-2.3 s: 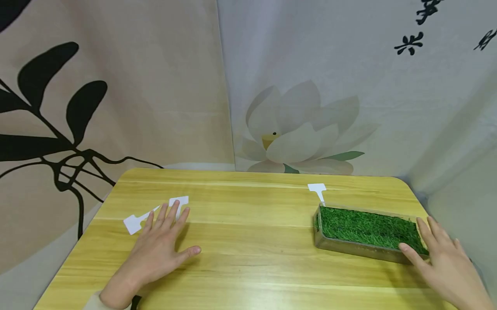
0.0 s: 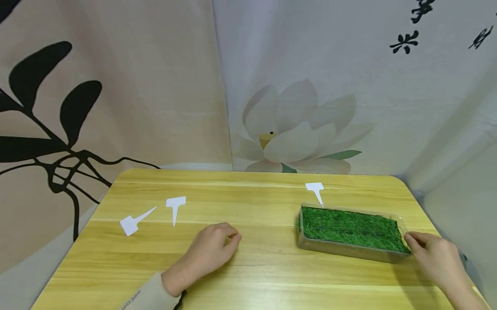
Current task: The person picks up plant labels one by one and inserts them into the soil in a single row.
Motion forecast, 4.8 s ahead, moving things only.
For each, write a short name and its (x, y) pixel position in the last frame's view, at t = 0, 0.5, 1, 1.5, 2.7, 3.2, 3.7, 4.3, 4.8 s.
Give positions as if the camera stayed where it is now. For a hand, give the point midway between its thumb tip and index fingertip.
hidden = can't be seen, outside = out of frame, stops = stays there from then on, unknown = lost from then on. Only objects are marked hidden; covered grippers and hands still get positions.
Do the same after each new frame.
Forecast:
rectangular planter tray with green turf: (353, 232) (344, 232) (332, 231) (327, 231) (326, 231) (326, 231) (313, 232) (301, 234) (289, 234)
left hand: (238, 238) (241, 234) (253, 227) (269, 228) (272, 233) (270, 234) (255, 235) (243, 237) (230, 237)
right hand: (404, 235) (394, 234) (381, 233) (375, 232) (375, 232) (375, 232) (361, 232) (348, 232) (335, 233)

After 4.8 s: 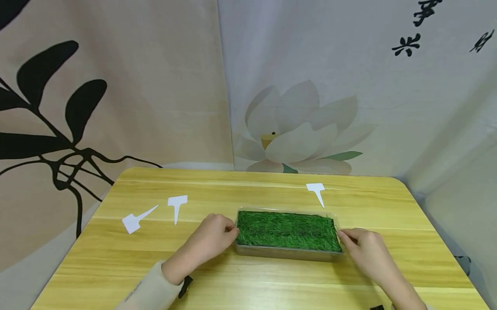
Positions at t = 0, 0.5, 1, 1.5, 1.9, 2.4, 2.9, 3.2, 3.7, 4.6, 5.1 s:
rectangular planter tray with green turf: (288, 234) (278, 235) (270, 236) (264, 237) stops
left hand: (230, 236) (221, 238) (211, 239) (204, 241) (201, 243) (202, 238) (201, 239) stops
right hand: (334, 233) (324, 235) (316, 234) (311, 237) (310, 240) (310, 240) (310, 240) (313, 233) (315, 201) (309, 185) (311, 191)

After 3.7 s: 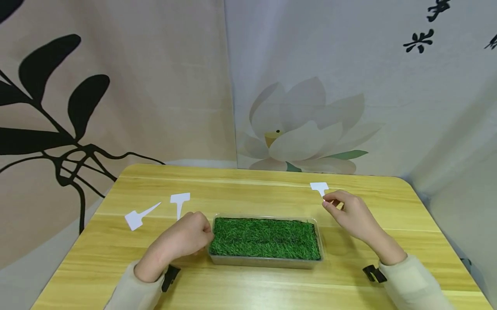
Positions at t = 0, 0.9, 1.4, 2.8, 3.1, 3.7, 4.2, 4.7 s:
white T-shaped plant label: (320, 189) (320, 189) (321, 193) (326, 198) (329, 195) (334, 184) (337, 185) (335, 195)
right hand: (320, 201) (313, 184) (315, 191) (322, 192) (325, 189) (336, 178) (341, 182) (342, 194)

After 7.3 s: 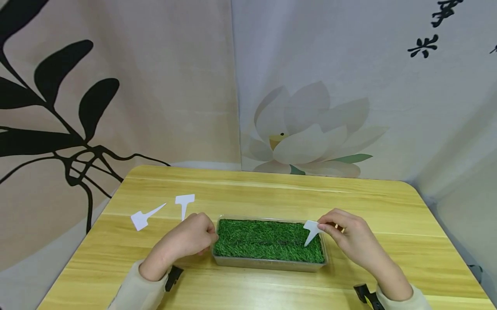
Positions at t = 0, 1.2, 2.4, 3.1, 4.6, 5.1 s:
left hand: (210, 242) (210, 242) (210, 243) (210, 242) (205, 198) (192, 191)
right hand: (316, 227) (306, 234) (310, 229) (322, 239) (319, 242) (319, 242)

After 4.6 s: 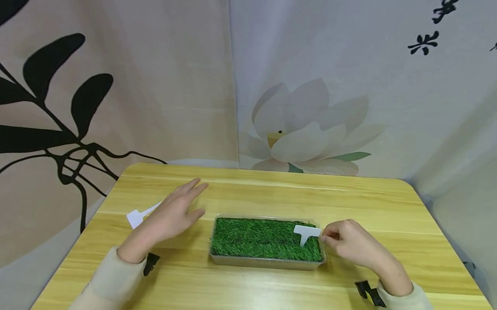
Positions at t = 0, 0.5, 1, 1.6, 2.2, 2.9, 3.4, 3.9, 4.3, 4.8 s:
white T-shaped plant label: (181, 201) (181, 201) (183, 201) (185, 201) (183, 203) (182, 201) (193, 190) (205, 182) (220, 189) (237, 201)
left hand: (202, 197) (188, 190) (182, 199) (183, 203) (179, 201) (179, 196) (188, 189) (196, 182) (209, 189) (227, 202)

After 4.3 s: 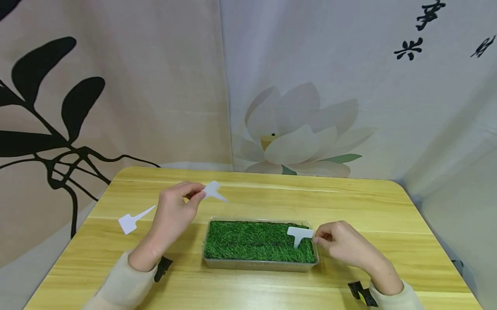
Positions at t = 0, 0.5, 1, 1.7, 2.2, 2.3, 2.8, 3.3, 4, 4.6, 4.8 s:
white T-shaped plant label: (212, 191) (229, 203) (243, 214) (253, 226) (255, 231) (256, 231) (258, 231) (263, 231) stops
left hand: (203, 192) (220, 204) (233, 214) (243, 225) (246, 230) (247, 231) (251, 229) (256, 228) (260, 232) (258, 229) (257, 228)

